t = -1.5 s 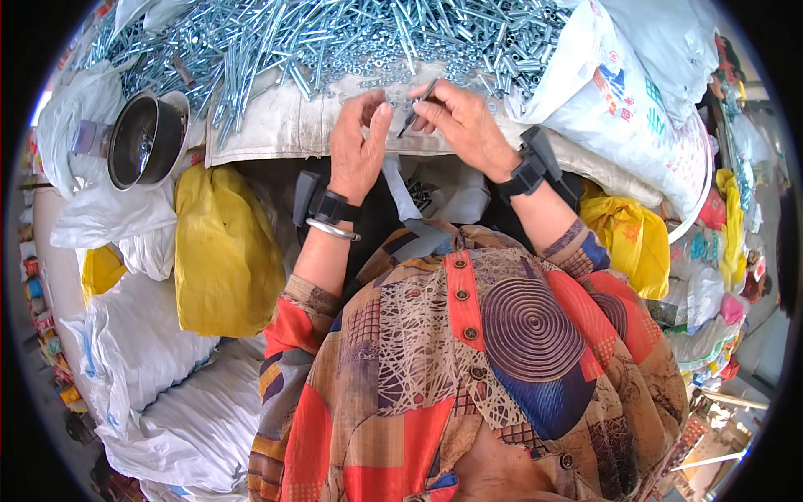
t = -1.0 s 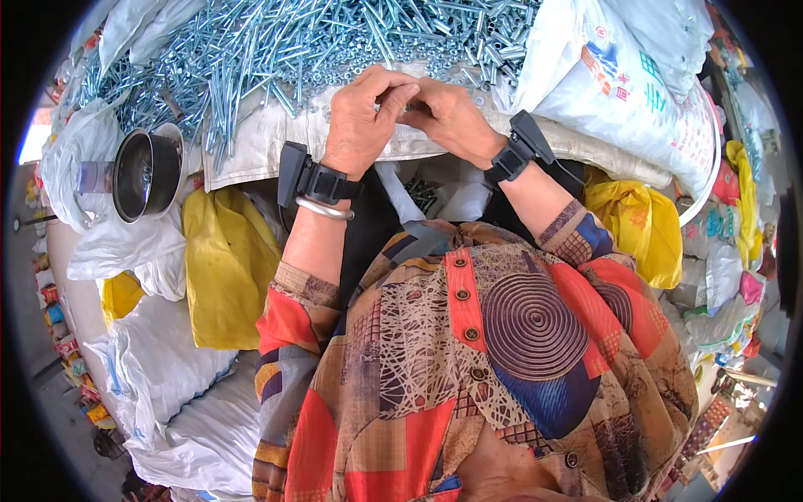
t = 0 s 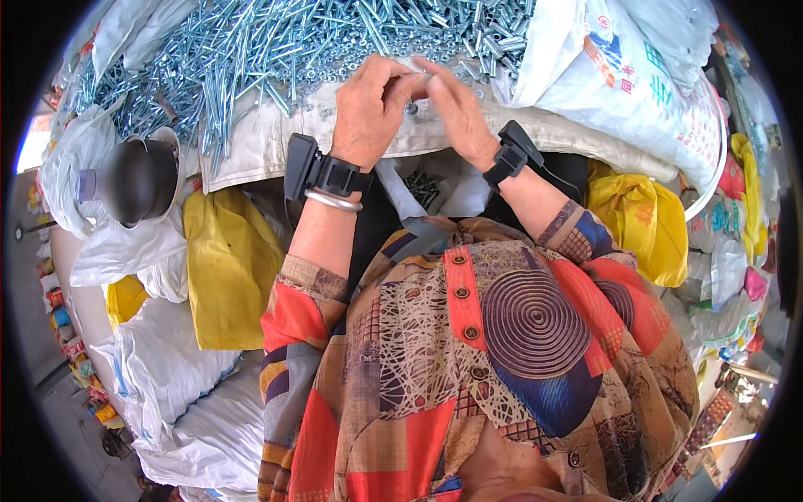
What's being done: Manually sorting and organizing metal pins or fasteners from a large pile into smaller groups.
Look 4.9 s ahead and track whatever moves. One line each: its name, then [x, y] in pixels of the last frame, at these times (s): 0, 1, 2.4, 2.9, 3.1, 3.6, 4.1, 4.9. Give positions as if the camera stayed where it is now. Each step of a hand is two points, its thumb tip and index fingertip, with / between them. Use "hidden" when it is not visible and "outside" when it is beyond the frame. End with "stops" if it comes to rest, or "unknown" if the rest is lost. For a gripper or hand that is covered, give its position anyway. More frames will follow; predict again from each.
steel bolt with sleeve: [420, 75] [417, 146] hidden hidden hidden hidden hidden hidden
left hand: [415, 78]/[404, 76] [414, 120]/[397, 131] [378, 90]/[365, 82] [348, 56]/[366, 38] [360, 57]/[383, 41] [393, 43]/[403, 32] [396, 51]/[397, 42] [291, 86]/[282, 84]
right hand: [435, 82]/[417, 63] [415, 169]/[431, 157] [430, 194]/[429, 178] [492, 207]/[494, 194] [483, 218]/[485, 205] [476, 216]/[477, 203] stops

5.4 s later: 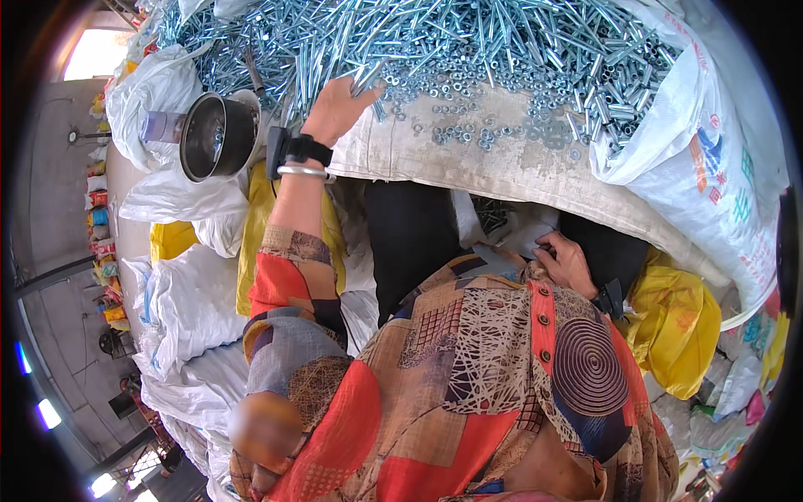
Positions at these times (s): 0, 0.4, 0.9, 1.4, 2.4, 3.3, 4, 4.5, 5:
bunch of long steel bolts: [364, 80] [360, 100] [356, 125] [313, 88] [295, 44] [424, 97] [454, 131] [528, 253] [521, 273]
left hand: [377, 88]/[355, 98] [383, 90]/[357, 96] [365, 115]/[369, 127] [337, 110]/[331, 124] [324, 52]/[321, 59] [441, 96]/[445, 105] [477, 132]/[480, 130] [536, 271]/[541, 274] [528, 260]/[546, 261]
right hand: [538, 250]/[542, 244] [537, 252]/[541, 246] [538, 253]/[542, 247] [536, 251]/[540, 244] [536, 252]/[539, 245] [536, 251]/[538, 244] [556, 231]/[558, 220] [531, 256]/[539, 219] [553, 266]/[553, 249]

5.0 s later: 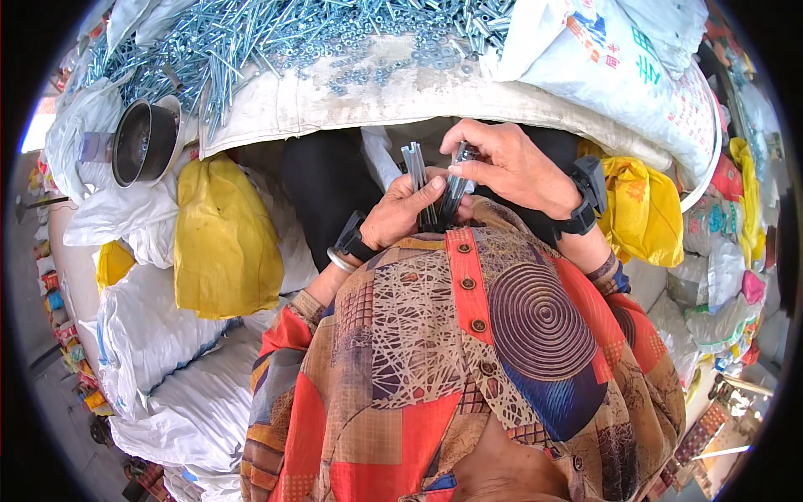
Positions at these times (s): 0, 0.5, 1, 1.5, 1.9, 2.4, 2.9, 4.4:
bunch of long steel bolts: [433, 188] [406, 162] [374, 45] [403, 61] [458, 162] [450, 138] [332, 99] [315, 99]
long steel bolt: hidden hidden hidden hidden hidden hidden [352, 89] [336, 92]
left hand: [438, 177]/[460, 179] [402, 129]/[435, 127] [396, 45]/[405, 50] [423, 68]/[424, 77] [478, 176]/[476, 181] [463, 169]/[459, 174] [353, 116]/[353, 133] [337, 115]/[338, 127]
right hand: [459, 164]/[453, 147] [447, 156]/[446, 151] [442, 139]/[444, 125] [454, 88]/[462, 63] [441, 93]/[434, 83] [458, 85]/[433, 81] [410, 79]/[413, 61] [505, 0]/outside

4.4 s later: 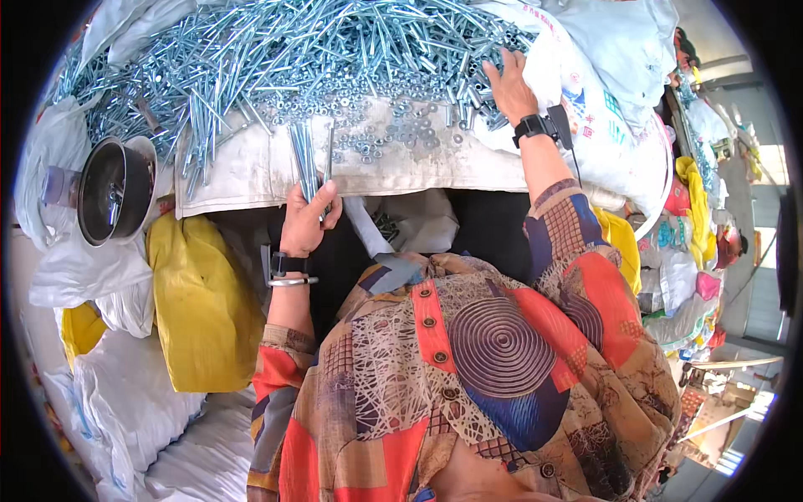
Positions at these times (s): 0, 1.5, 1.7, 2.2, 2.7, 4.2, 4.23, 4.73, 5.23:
bunch of long steel bolts: [307, 163] [319, 161] [324, 161] [326, 164] [335, 164] [320, 150] [320, 152] [299, 166] [280, 166]
short steel sleeve: hidden [411, 112] [393, 127] [388, 136] [390, 154] hidden hidden outside hidden
long steel bolt: [329, 157] [358, 158] [362, 161] [368, 163] [374, 172] [354, 147] [353, 148] [330, 157] [302, 163]
left hand: [330, 182]/[330, 195] [342, 185]/[336, 191] [346, 186]/[339, 190] [349, 187]/[340, 192] [354, 190]/[346, 193] [342, 177]/[339, 186] [340, 179]/[337, 186] [323, 186]/[324, 193] [301, 186]/[307, 196]
right hand: [490, 64]/[507, 53] [422, 104]/[397, 99] [397, 128]/[384, 108] [392, 133]/[379, 133] [380, 157]/[371, 148] [412, 170]/[412, 168] [418, 171]/[417, 169] unknown

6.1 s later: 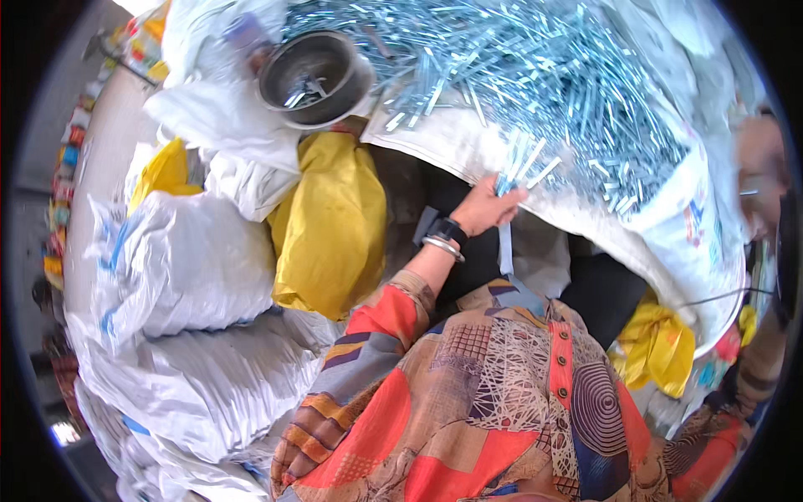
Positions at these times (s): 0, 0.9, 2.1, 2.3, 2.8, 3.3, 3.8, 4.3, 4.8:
bunch of long steel bolts: [518, 164] [478, 159] [495, 162] [504, 165] [513, 173] [509, 170] stops
short steel sleeve: hidden hidden hidden hidden [546, 181] [533, 184] [529, 188] [534, 188] [537, 197]
long steel bolt: [543, 173] [508, 165] [517, 168] [528, 171] [540, 185] [538, 179] [539, 181] [540, 182] [542, 193]
left hand: [505, 191]/[498, 194] [491, 186]/[484, 199] [509, 186]/[501, 191] [514, 189]/[506, 195] [523, 198]/[513, 201] [522, 195]/[513, 198] [521, 197]/[512, 198] [522, 195]/[515, 198] [523, 187]/[520, 194]

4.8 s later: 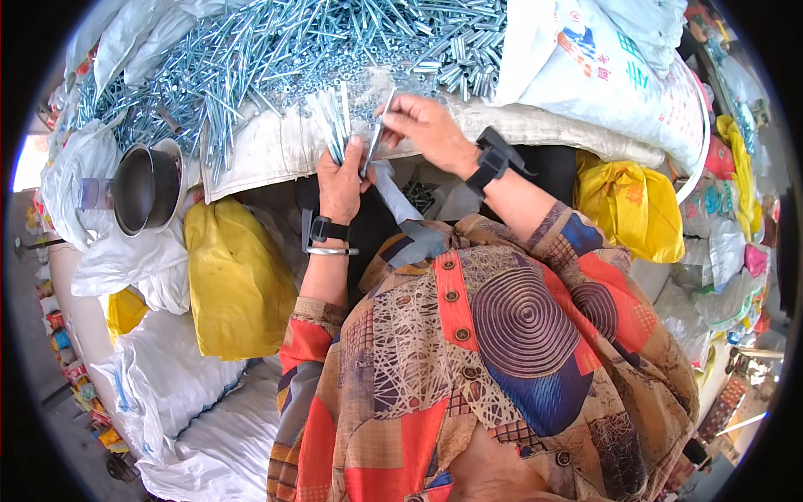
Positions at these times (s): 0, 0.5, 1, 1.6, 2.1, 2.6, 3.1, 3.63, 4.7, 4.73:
bunch of long steel bolts: [334, 125] [348, 70] [369, 62] [374, 59] [380, 59] [388, 62] [385, 56] [334, 96] [319, 139] [320, 140]
long steel bolt: [378, 133] [375, 90] [402, 94] hidden hidden hidden hidden hidden hidden hidden
left hand: [360, 137]/[365, 144] [378, 96]/[374, 90] [397, 82]/[385, 80] [402, 77]/[383, 74] [405, 76]/[386, 74] [406, 78]/[389, 74] [407, 75]/[380, 73] [361, 114]/[355, 121] [339, 148]/[323, 160] [340, 148]/[323, 161]
right hand: [388, 114]/[377, 116] [397, 108]/[394, 96] [390, 105]/[400, 85] [419, 79]/[414, 49] [418, 73]/[412, 51] [420, 78]/[417, 52] [400, 105]/[405, 97] [427, 139]/[430, 127] [328, 98]/[324, 71] [329, 98]/[325, 71]

